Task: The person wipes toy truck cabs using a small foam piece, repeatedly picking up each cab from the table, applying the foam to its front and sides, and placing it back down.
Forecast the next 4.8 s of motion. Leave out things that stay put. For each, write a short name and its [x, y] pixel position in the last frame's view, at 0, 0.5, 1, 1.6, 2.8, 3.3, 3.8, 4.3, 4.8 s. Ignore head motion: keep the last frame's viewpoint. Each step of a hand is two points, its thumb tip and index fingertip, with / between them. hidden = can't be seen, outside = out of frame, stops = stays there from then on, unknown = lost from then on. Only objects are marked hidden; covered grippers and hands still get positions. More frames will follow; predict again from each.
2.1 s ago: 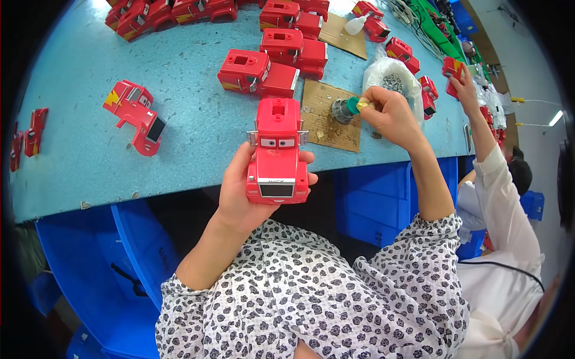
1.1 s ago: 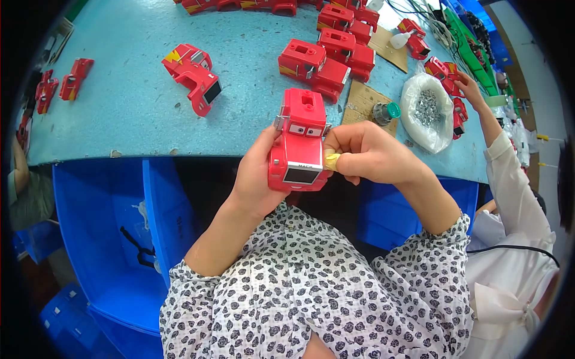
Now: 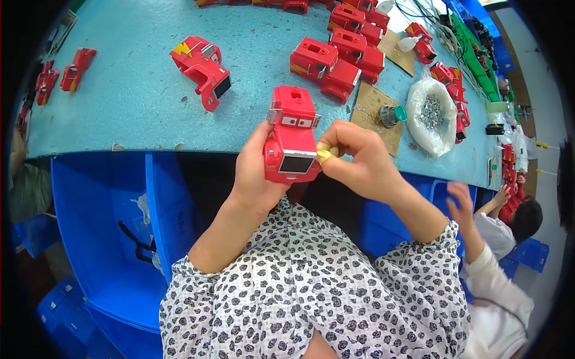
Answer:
red toy truck cab: [292, 135] [293, 136] [295, 135] [304, 132] [70, 76] [77, 66] stops
red toy truck cab: [202, 71] [202, 71] [202, 71] [202, 71] [202, 71] [202, 71] [222, 69] [225, 67] [311, 127]
left hand: [268, 122]/[299, 119] [272, 122]/[302, 118] [275, 120]/[306, 116] [282, 119]/[313, 114] [78, 76]/[63, 88] [209, 25]/[195, 21] [180, 66]/[168, 52] [216, 84]/[200, 44] [292, 98]/[307, 76]
right hand: [326, 161]/[325, 155] [331, 156]/[325, 144] [332, 152]/[329, 141] [348, 147]/[343, 138] [430, 105]/[422, 101] [430, 116]/[430, 114] [433, 120]/[429, 115] [443, 122]/[438, 118] [450, 128]/[445, 124]

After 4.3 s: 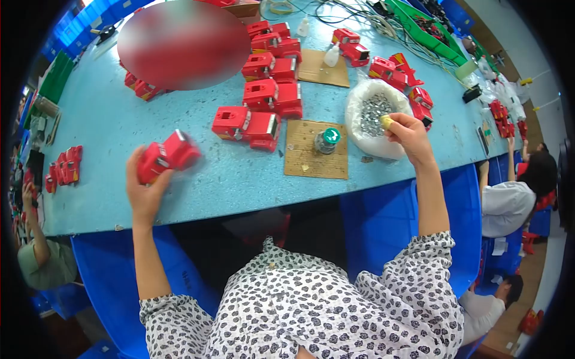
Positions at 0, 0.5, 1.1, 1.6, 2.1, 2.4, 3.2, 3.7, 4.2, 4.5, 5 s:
red toy truck cab: [167, 157] [229, 189] [265, 185] [264, 179] [271, 177] [283, 174] [287, 173] [279, 176] stops
left hand: [166, 172]/[143, 146] [195, 178]/[217, 147] [234, 166]/[269, 155] [231, 162]/[269, 154] [248, 166]/[276, 158] [265, 166]/[286, 159] [275, 169]/[294, 164] [261, 168]/[285, 162] [254, 162]/[285, 158] stops
right hand: [387, 120]/[383, 118] [394, 124]/[388, 123] [344, 133]/[344, 132] [340, 137]/[343, 133] [339, 138]/[341, 137] [327, 166]/[325, 160] [295, 214]/[287, 204] [285, 214]/[274, 195] [383, 125]/[385, 122] [382, 126]/[383, 124] [389, 121]/[386, 121]

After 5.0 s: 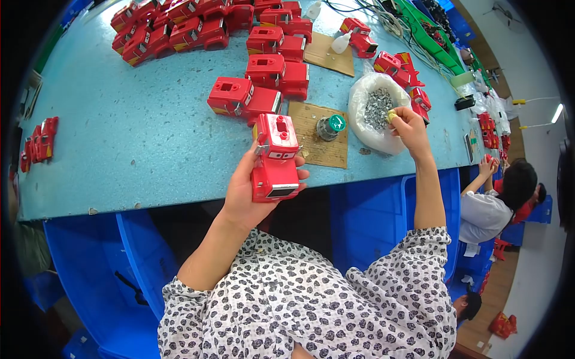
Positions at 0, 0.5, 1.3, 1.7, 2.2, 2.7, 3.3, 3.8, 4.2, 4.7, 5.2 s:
red toy truck cab: [276, 158] [288, 151] [281, 151] [277, 151] [279, 155] [287, 174] [293, 180] [290, 175] [294, 178] [288, 177] [288, 176]
left hand: [252, 145]/[289, 144] [265, 136]/[302, 139] [259, 137]/[296, 137] [254, 136]/[291, 133] [257, 142]/[293, 142] [261, 159]/[296, 159] [266, 165]/[298, 162] [265, 162]/[301, 162] [274, 163]/[301, 160] [268, 161]/[296, 160] [268, 160]/[294, 159]
right hand: [392, 117]/[388, 116] [372, 133]/[365, 129] [355, 130]/[351, 131] [347, 128]/[348, 129] [347, 127]/[346, 127] [322, 204]/[319, 201] [329, 215]/[324, 211] [331, 211]/[324, 206] [325, 208]/[319, 205] [321, 201]/[316, 191] [320, 196]/[317, 187]

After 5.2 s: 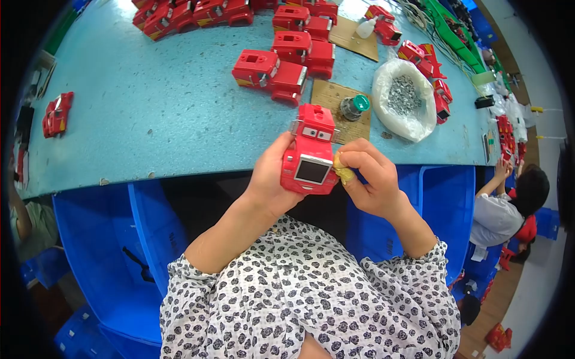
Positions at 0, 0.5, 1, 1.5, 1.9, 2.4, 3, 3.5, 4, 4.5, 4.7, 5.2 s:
red toy truck cab: [311, 150] [312, 145] [317, 153] [313, 151] [304, 142] [316, 145] [294, 133] [279, 138] [273, 136] [291, 132] [293, 125] [279, 124]
left hand: [292, 133]/[319, 132] [288, 129]/[317, 127] [291, 135]/[319, 135] [291, 134]/[320, 132] [287, 134]/[316, 128] [285, 139]/[313, 135] [259, 127]/[297, 118] [250, 128]/[288, 121] [244, 128]/[283, 118] [255, 129]/[297, 126] [258, 123]/[300, 121] [260, 123]/[296, 120]
right hand: [343, 172]/[341, 161] [346, 162]/[344, 149] [344, 169]/[344, 159] [337, 176]/[337, 157] [309, 179]/[307, 158] [318, 188]/[322, 165] [406, 103]/[408, 101] [409, 106]/[408, 102] [410, 103]/[409, 102] [402, 121]/[401, 116] [370, 139]/[369, 136] [368, 133]/[364, 135]

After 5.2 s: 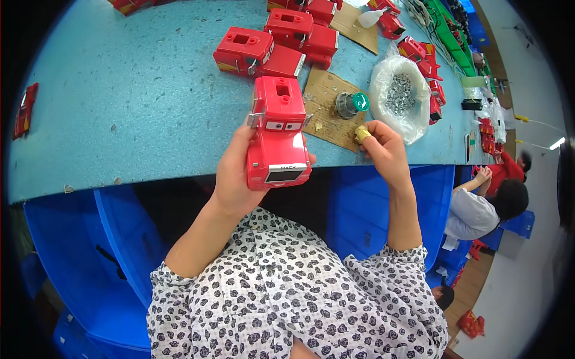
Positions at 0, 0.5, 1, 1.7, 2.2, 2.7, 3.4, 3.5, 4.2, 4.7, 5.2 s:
red toy truck cab: [279, 134] [279, 134] [272, 141] [252, 142] [229, 124] [84, 142] [29, 111] stops
red toy truck cab: [258, 55] [258, 55] [258, 55] [258, 55] [258, 55] [258, 55] [258, 55] [262, 60] [222, 146] [260, 141] [287, 153]
left hand: [248, 122]/[290, 119] [250, 122]/[288, 116] [238, 129]/[291, 130] [223, 132]/[266, 127] [191, 123]/[240, 106] [84, 165]/[49, 140] [228, 77]/[229, 15] [244, 81]/[252, 23] [174, 119]/[222, 96] [214, 116]/[268, 104] [265, 138]/[295, 130]
right hand: [363, 135]/[359, 136] [367, 137]/[364, 132] [363, 145]/[355, 144] [328, 157]/[321, 159] [296, 175]/[287, 173] [228, 162]/[212, 161] [308, 142]/[304, 145] [342, 140]/[337, 143] [373, 112]/[374, 108] [373, 111]/[374, 108] [315, 202]/[313, 190]

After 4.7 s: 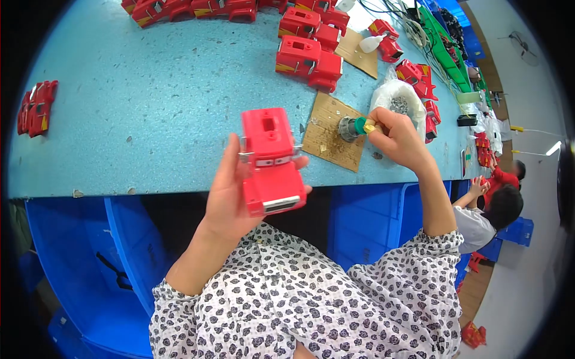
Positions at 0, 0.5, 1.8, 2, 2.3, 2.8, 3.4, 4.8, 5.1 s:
red toy truck cab: [271, 162] [296, 175] [291, 176] [297, 176] [308, 170] [302, 157] [301, 158] [308, 152] [308, 153]
left hand: [233, 138]/[281, 129] [279, 159]/[305, 153] [273, 160]/[303, 158] [274, 155]/[306, 154] [281, 149]/[318, 147] [274, 137]/[315, 137] [273, 138]/[318, 141] [279, 130]/[324, 138] [280, 130]/[324, 141]
right hand: [372, 134]/[373, 131] [322, 217]/[321, 206] [303, 226]/[297, 211] [349, 205]/[352, 176] [402, 131]/[403, 124] [408, 129]/[404, 127] [406, 127]/[403, 125] [403, 129]/[402, 126] [402, 132]/[400, 129]

